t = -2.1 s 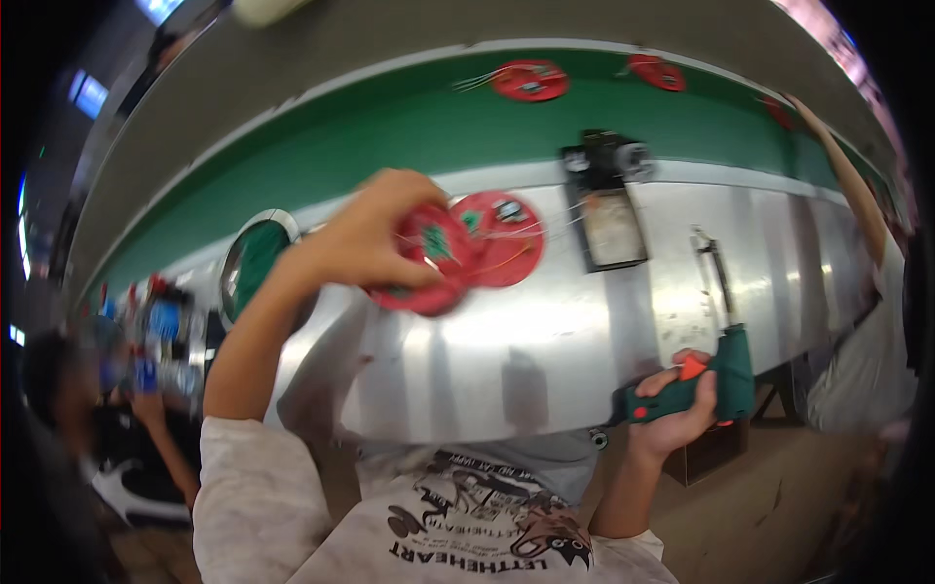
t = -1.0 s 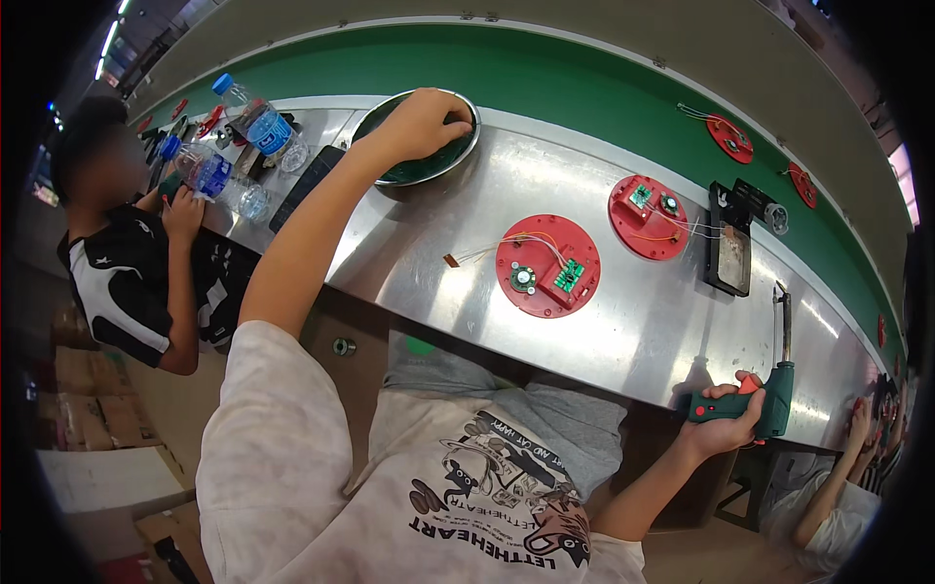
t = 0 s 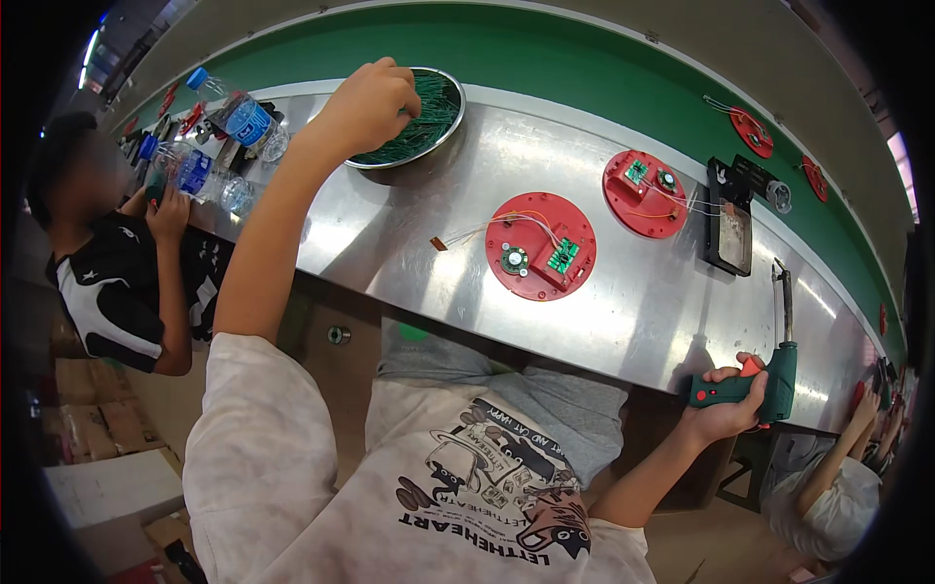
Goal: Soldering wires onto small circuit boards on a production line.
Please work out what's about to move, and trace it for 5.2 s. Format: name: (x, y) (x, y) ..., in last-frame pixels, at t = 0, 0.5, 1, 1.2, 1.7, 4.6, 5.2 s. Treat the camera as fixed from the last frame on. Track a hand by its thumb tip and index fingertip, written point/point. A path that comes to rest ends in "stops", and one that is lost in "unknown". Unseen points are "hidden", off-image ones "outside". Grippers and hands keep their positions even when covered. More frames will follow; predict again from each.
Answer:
green soldering gun: (780, 380) (780, 376) (756, 385) (701, 376) (662, 374) (675, 358) (694, 362)
short green wire: hidden hidden (482, 148) (531, 207) (549, 246) stops
left hand: (401, 117)/(409, 113) (399, 114)/(403, 110) (481, 149)/(487, 142) (527, 212)/(536, 203) (535, 248)/(539, 239) stops
right hand: (767, 377)/(749, 358) (766, 374)/(751, 352) (734, 388)/(726, 360) (665, 388)/(677, 344) (625, 393)/(632, 355) (639, 379)/(647, 342) (659, 376)/(670, 337)

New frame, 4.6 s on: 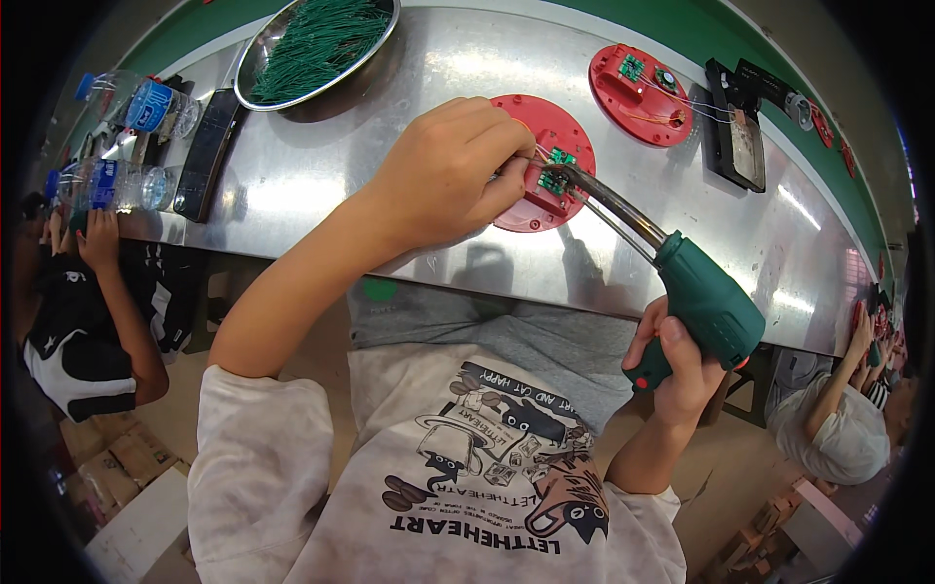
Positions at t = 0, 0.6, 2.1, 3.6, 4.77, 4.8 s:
green soldering gun: (706, 296) (726, 300) (711, 298) (797, 336) (789, 334) (788, 330)
left hand: (519, 165)/(519, 154) (520, 166)/(519, 152) (510, 169)/(519, 162) (488, 172)/(505, 164) (482, 175)/(500, 146) (482, 182)/(504, 144)
right hand: (667, 324)/(668, 275) (689, 320)/(693, 268) (678, 325)/(669, 287) (795, 370)/(772, 385) (787, 369)/(770, 381) (786, 364)/(770, 374)

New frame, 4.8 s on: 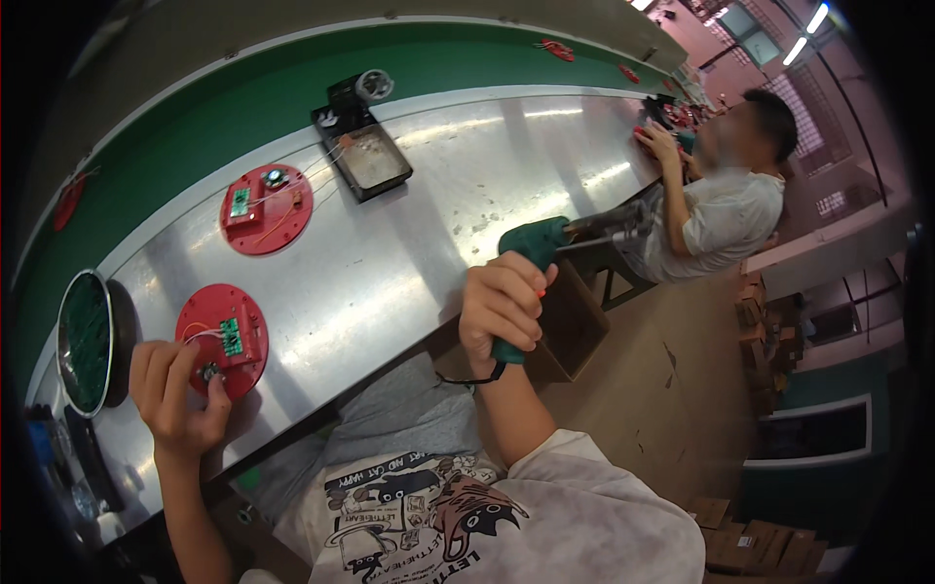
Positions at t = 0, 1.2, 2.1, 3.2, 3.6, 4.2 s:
green soldering gun: (532, 244) (532, 220) (533, 216) (592, 238) (533, 233) (531, 232)
red disc with circuit board: (266, 209) (280, 202) (278, 203) (277, 204) (281, 240) (244, 323)
left hand: (213, 372)/(197, 344) (283, 237)/(274, 189) (281, 237)/(272, 190) (280, 237)/(270, 190) (263, 283)/(269, 251) (225, 318)/(228, 282)
right hand: (559, 268)/(549, 291) (520, 232)/(499, 239) (523, 226)/(501, 236) (541, 254)/(541, 226) (503, 261)/(488, 232) (506, 256)/(488, 234)

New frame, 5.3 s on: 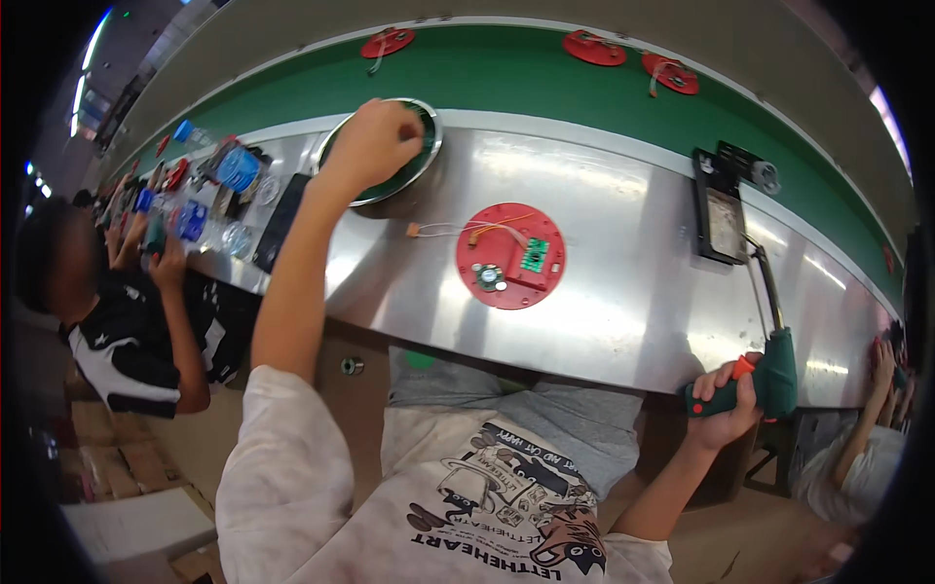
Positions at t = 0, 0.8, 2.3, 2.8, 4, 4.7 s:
green soldering gun: (776, 372) (774, 372) (766, 410) (781, 396) (785, 389) (782, 383)
red disc with circuit board: (593, 48) (593, 48) (610, 55) (495, 286) (479, 274) (479, 274)
left hand: (418, 138)/(420, 132) (413, 103)/(413, 97) (589, 47)/(596, 47) (457, 270)/(484, 271) (447, 159)/(447, 148) (408, 115)/(410, 116)
right hand: (748, 376)/(749, 349) (745, 378)/(748, 349) (747, 396)/(752, 376) (761, 383)/(761, 363) stops

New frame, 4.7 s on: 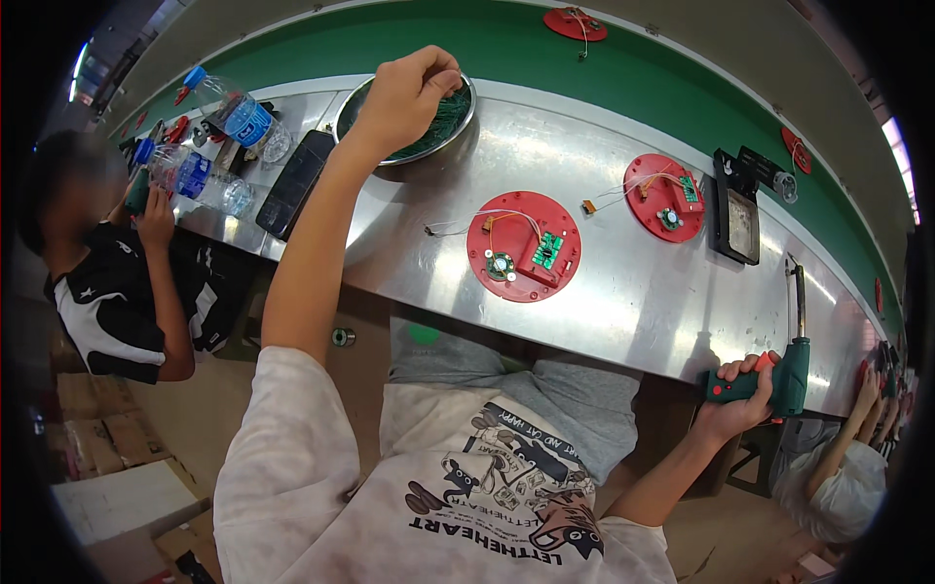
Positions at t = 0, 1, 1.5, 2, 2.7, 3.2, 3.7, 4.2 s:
green soldering gun: (790, 377) (676, 347) (703, 340) (681, 341) (708, 335) (696, 348) (680, 351) (677, 342)
short green wire: (454, 82) (533, 242) (533, 241) (534, 241) (534, 241) (521, 241) (535, 245) (535, 244)
left hand: (457, 74)/(457, 75) (521, 240)/(519, 235) (524, 239)/(520, 234) (522, 239)/(520, 235) (524, 240)/(522, 233) (488, 224)/(510, 211) (517, 246)/(526, 239) (519, 247)/(525, 238)
right hand: (769, 369)/(768, 352) (637, 371)/(637, 343) (662, 364)/(661, 329) (645, 367)/(650, 323) (673, 361)/(680, 313) (660, 370)/(660, 327) (640, 375)/(643, 340) (642, 367)/(642, 340)

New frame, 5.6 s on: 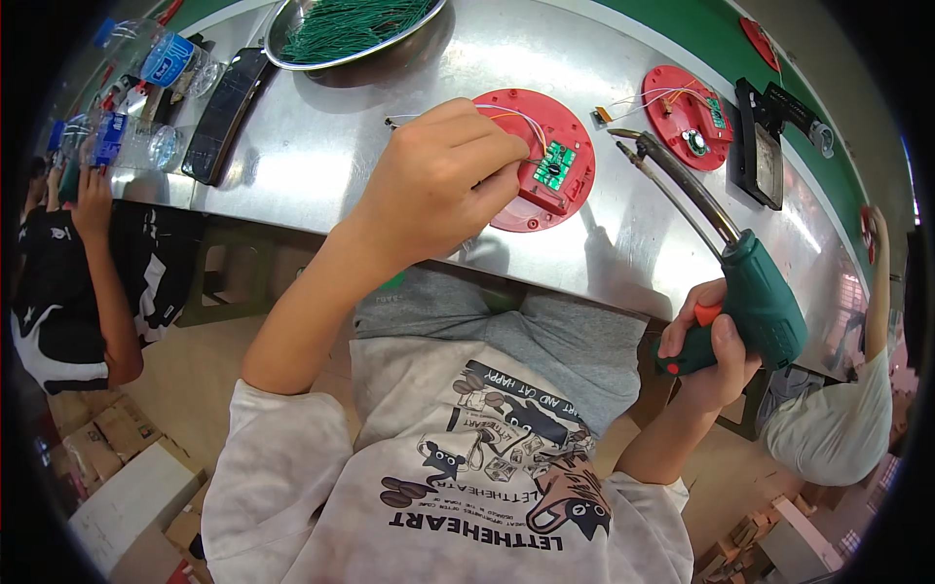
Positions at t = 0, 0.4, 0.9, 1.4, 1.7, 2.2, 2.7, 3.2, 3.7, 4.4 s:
green soldering gun: (761, 299) (802, 319) (820, 354) (804, 362) (807, 360) (817, 356) (818, 339) (820, 336) (821, 338) (678, 334)
red disc with circuit board: (524, 159) (538, 153) outside outside stops
red disc with circuit board: (760, 42) (760, 42) (760, 42) (778, 66) (770, 54) (546, 127) (530, 139) stops
short green wire: hidden hidden hidden hidden hidden hidden hidden hidden outside (529, 137)
left hand: (514, 164)/(522, 153) (515, 166)/(531, 140) outside (781, 82)/(785, 67) (764, 70)/(767, 51) (523, 95)/(565, 87) (521, 177)/(552, 119) outside outside (502, 138)/(512, 123)
right hand: (725, 318)/(710, 289) (774, 334)/(757, 299) (806, 358)/(805, 328) (795, 358)/(790, 330) (799, 354)/(792, 326) (805, 349)/(801, 323) (811, 329)/(802, 305) (812, 327)/(802, 304) (812, 330)/(802, 306) (630, 338)/(630, 298)

